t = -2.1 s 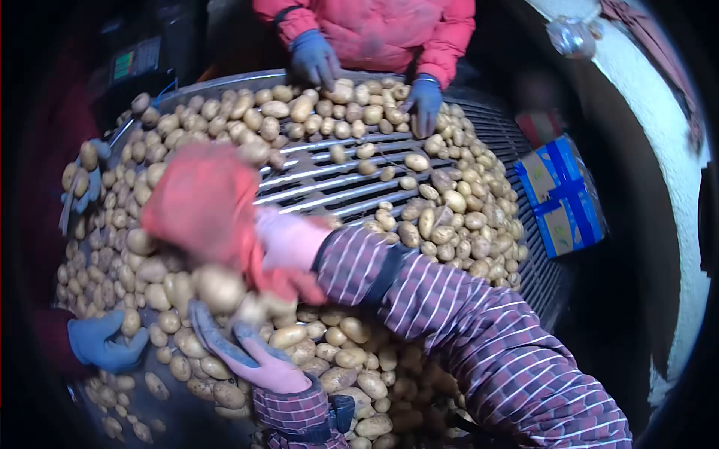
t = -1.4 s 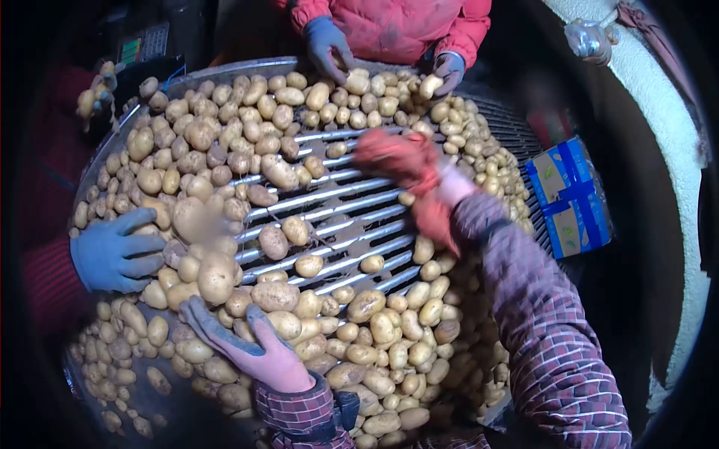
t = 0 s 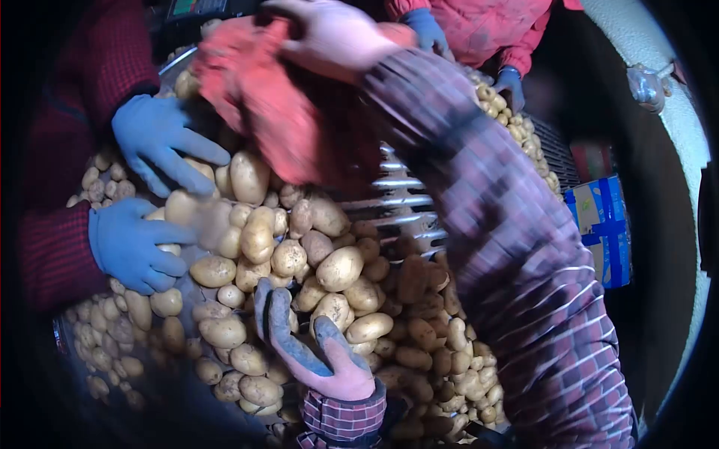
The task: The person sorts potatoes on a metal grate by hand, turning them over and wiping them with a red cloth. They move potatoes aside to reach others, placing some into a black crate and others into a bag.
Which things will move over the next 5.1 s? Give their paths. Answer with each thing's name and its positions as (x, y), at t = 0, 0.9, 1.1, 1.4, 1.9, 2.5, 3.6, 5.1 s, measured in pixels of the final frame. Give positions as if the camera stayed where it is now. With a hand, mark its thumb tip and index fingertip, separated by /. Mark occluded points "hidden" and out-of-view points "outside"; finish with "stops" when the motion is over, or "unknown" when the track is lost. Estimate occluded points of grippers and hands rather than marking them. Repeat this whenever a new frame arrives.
red cloth: (261, 95) (555, 269) (539, 258) (371, 224) (535, 192) (412, 190) (395, 203) (552, 285)
left hand: (322, 316)/(278, 291) (404, 310)/(393, 274) (413, 305)/(401, 271) (374, 302)/(346, 264) (380, 295)/(355, 260) (366, 276)/(352, 249) (351, 412)/(332, 394) (397, 346)/(397, 320)
right hand: (287, 51)/(279, 27) (570, 268)/(583, 260) (539, 243)/(553, 226) (412, 245)/(408, 199) (567, 203)/(573, 192) (471, 228)/(463, 210) (468, 250)/(468, 217) (583, 345)/(599, 323)

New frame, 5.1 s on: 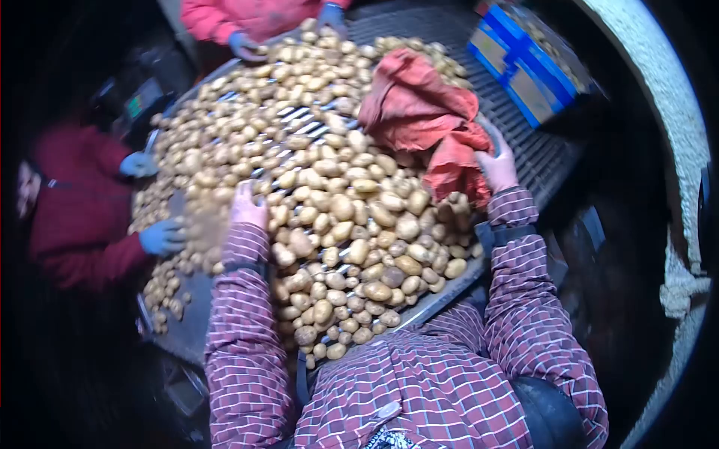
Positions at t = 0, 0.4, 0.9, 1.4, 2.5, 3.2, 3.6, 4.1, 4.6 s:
red cloth: (425, 121) (473, 151) (402, 113) (455, 96) (523, 146) stops
small dark potato: hidden hidden hidden hidden hidden hidden (348, 356) (265, 406) (309, 409)
left hand: (261, 199)/(251, 184) (273, 182)/(266, 170) (271, 244)/(256, 229) (279, 234)/(261, 225) (281, 237)/(267, 221) (303, 333)/(288, 318) (359, 367)/(348, 346) (269, 400)/(262, 403) (312, 406)/(309, 408)
right hand: (472, 156)/(477, 125) (454, 181)/(451, 162) (444, 97)/(431, 68) (474, 91)/(476, 81) (486, 193)/(493, 177) (437, 263)/(439, 243) (404, 297)/(397, 293) (400, 293)/(396, 288) (403, 280)/(399, 271)

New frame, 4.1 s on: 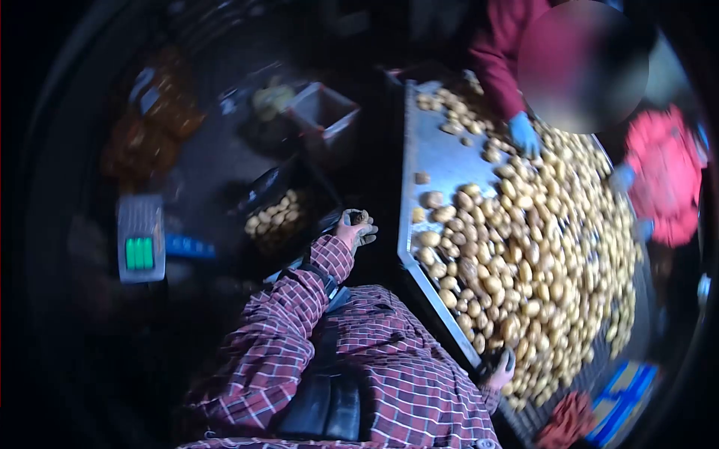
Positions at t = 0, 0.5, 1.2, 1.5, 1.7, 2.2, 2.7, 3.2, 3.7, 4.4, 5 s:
small dark potato: (358, 218) (312, 260) hidden hidden hidden hidden hidden hidden hidden hidden hidden
blemished brown potato: hidden hidden hidden hidden hidden hidden hidden hidden hidden (479, 246) (340, 91)
left hand: (372, 226)/(362, 215) (318, 264)/(315, 260) (288, 320)/(284, 314) (269, 322)/(269, 316) (193, 318)/(193, 316) (224, 311)/(232, 308) (322, 289)/(323, 280) (426, 285)/(433, 276) (439, 259)/(447, 252) (466, 260)/(474, 247) (364, 105)/(362, 107)
right hand: (507, 352)/(506, 347) (510, 351)/(511, 346) (497, 352)/(499, 344) (504, 345)/(507, 335) (509, 343)/(511, 333) (494, 366)/(502, 356) (526, 376)/(530, 370) (528, 376)/(532, 372) (530, 372)/(534, 371) (507, 296)/(518, 290) (541, 308)/(546, 303)

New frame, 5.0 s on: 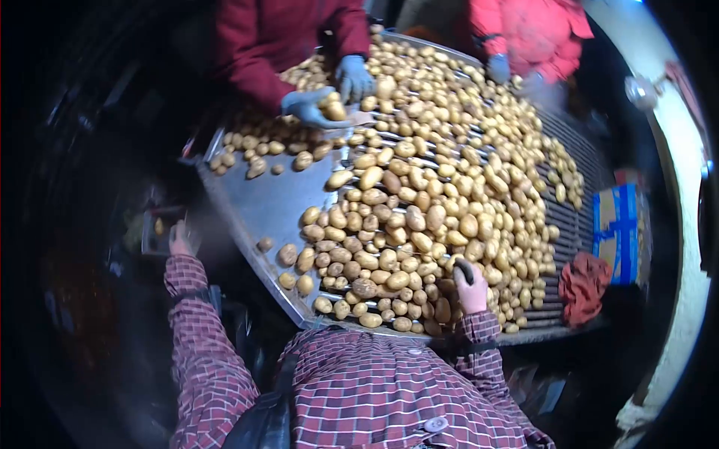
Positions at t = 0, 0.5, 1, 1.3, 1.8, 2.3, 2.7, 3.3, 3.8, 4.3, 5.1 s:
oval yellow potato: hidden hidden hidden hidden (490, 326) (517, 271) (532, 273) (515, 347) hidden hidden hidden
oval yellow potato: hidden hidden hidden hidden hidden hidden hidden hidden hidden (417, 293) (454, 295)
left hand: (183, 220)/(185, 217) (461, 221)/(468, 194) (424, 253)/(433, 229) (383, 277)/(393, 251) (421, 307)/(441, 285) (491, 251)/(510, 234) (458, 212)/(466, 197) (488, 284)/(503, 273) (480, 296)/(493, 288) (418, 297)/(422, 279) (432, 270)/(442, 275)
right hand: (455, 271)/(459, 261) (470, 281)/(488, 264) (459, 232)/(472, 214) (409, 266)/(419, 242) (478, 327)/(497, 314) (509, 275)/(522, 263) (525, 270)/(530, 266) (522, 349)/(518, 336) (519, 378)/(515, 373) (504, 250)/(515, 242) (439, 303)/(454, 277)

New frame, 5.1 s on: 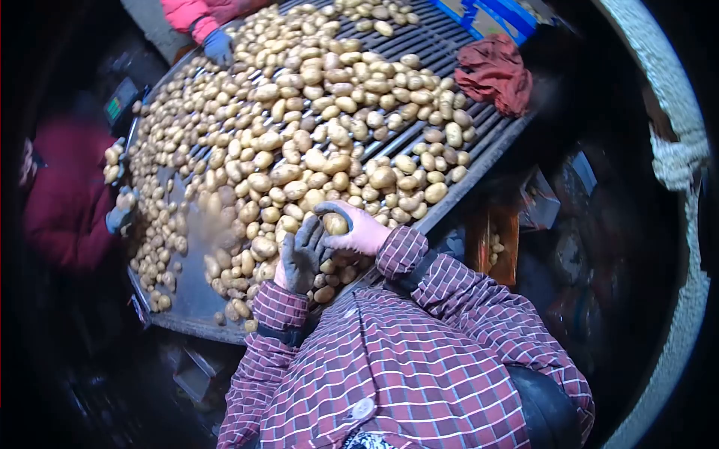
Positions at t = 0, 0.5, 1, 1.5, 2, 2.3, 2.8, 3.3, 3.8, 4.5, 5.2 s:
oval yellow potato: (334, 223) (474, 228) hidden hidden hidden hidden hidden hidden hidden hidden hidden
small yellow potato: hidden hidden hidden hidden hidden hidden hidden (452, 145) (348, 215) (548, 181) hidden
left hand: (284, 231)/(314, 216) (319, 233)/(319, 218) (326, 238)/(322, 218) (326, 269)/(327, 247) (318, 270)/(319, 252) (337, 236)/(335, 225) (339, 236)/(344, 228) (342, 243)/(345, 225) (345, 236)/(334, 207) (311, 270)/(310, 252) (281, 261)/(256, 236)
right hand: (325, 244)/(319, 209) (494, 215)/(474, 214) (550, 191)/(541, 185) (364, 232)/(372, 212) (474, 202)/(469, 207) (477, 296)/(478, 294) (377, 184)/(370, 172) (441, 147)/(440, 142) (343, 223)/(334, 217) (551, 184)/(545, 178) (320, 258)/(299, 235)

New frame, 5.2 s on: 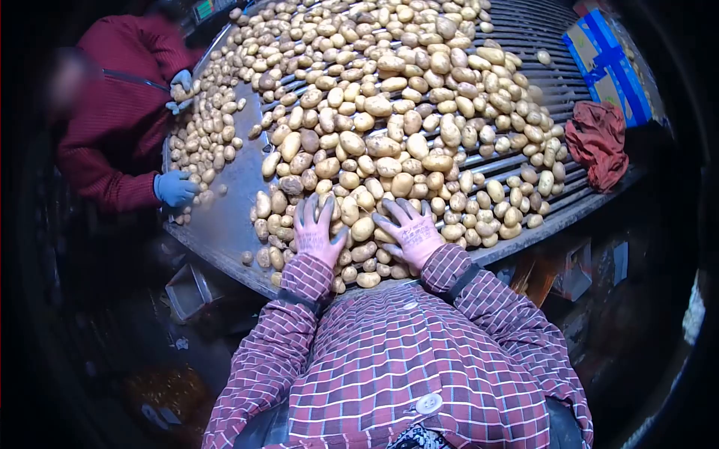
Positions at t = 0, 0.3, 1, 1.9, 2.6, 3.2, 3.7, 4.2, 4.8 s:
handful of potatoes: hidden hidden hidden hidden hidden (265, 231) (279, 229) (266, 240) (178, 311)
left hand: (345, 233)/(331, 199) (331, 196)/(315, 175) (298, 212)/(297, 208) (332, 223)/(329, 212) (281, 278)/(285, 268) (267, 236)/(255, 223) (278, 227)/(283, 217) (252, 227)/(259, 212) (168, 320)/(166, 306)
right hand: (386, 247)/(377, 216) (408, 191)/(396, 165) (389, 224)/(388, 213) (379, 220)/(381, 210) (291, 210)/(286, 204) (283, 245)/(278, 235) (292, 236)/(287, 221) (261, 254)/(241, 231) (190, 323)/(149, 304)

